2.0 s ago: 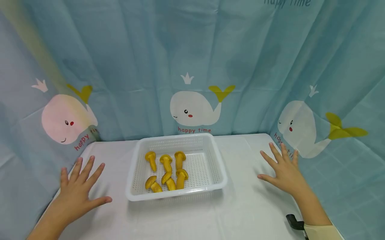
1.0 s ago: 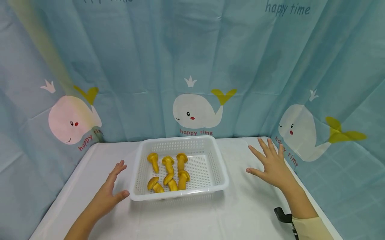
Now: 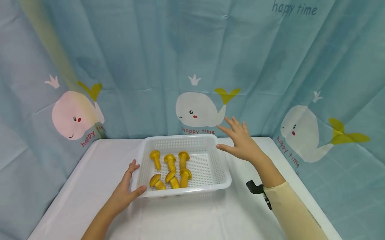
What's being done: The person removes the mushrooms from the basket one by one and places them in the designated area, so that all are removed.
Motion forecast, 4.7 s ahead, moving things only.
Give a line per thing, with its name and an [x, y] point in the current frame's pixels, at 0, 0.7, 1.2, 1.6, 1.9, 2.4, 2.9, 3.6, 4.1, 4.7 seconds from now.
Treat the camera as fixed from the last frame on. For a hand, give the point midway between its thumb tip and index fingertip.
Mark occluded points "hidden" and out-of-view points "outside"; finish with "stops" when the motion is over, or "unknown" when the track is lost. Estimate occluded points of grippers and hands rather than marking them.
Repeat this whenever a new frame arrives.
yellow mushroom: [183, 159] [183, 159] [183, 159] [183, 159] [183, 159] [183, 159] [182, 159] [182, 156] [180, 148] [188, 140]
right hand: [214, 137] [185, 124] [178, 127] [177, 135] [177, 140] [180, 152] [180, 156] [177, 150] [176, 141] [185, 133]

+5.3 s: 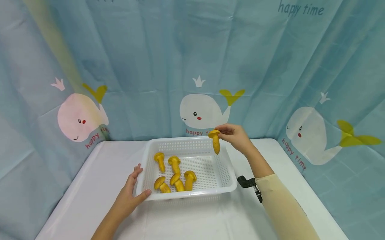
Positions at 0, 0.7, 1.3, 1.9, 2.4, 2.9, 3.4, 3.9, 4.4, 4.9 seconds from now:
yellow mushroom: [215, 141] [233, 145] [239, 153] [238, 159] stops
right hand: [213, 133] [232, 138] [238, 147] [236, 153] [235, 155] [235, 156] [236, 156] [239, 143] [229, 129] [207, 123]

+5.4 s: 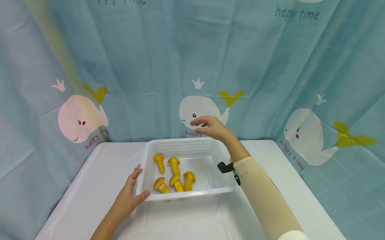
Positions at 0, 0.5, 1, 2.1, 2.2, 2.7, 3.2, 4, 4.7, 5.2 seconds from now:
yellow mushroom: [174, 165] [174, 165] [174, 165] [174, 165] [174, 165] [174, 165] [174, 165] [177, 149] [206, 150] [230, 152]
right hand: [188, 127] [176, 134] [169, 142] [169, 159] [169, 160] [168, 162] [168, 161] [172, 142] [204, 143] [229, 146]

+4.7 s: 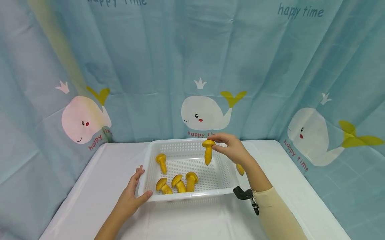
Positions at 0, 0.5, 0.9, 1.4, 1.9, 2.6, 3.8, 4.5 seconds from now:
yellow mushroom: [208, 151] [232, 153] [244, 154] [252, 156] [254, 159] [256, 164] stops
right hand: [206, 144] [231, 147] [243, 148] [251, 150] [252, 153] [252, 156] [254, 157] [256, 153]

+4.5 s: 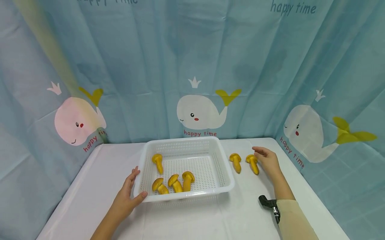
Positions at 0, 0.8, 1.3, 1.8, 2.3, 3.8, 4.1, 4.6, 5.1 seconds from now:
right hand: [252, 151] [248, 143] [243, 143] [236, 144] [223, 139] [179, 136] [171, 138] [162, 142] [157, 148]

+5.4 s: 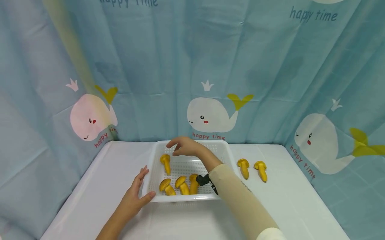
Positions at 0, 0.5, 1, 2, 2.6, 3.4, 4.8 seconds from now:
right hand: [164, 152] [162, 156] [160, 158] [162, 159] [163, 160] [164, 160] [163, 150]

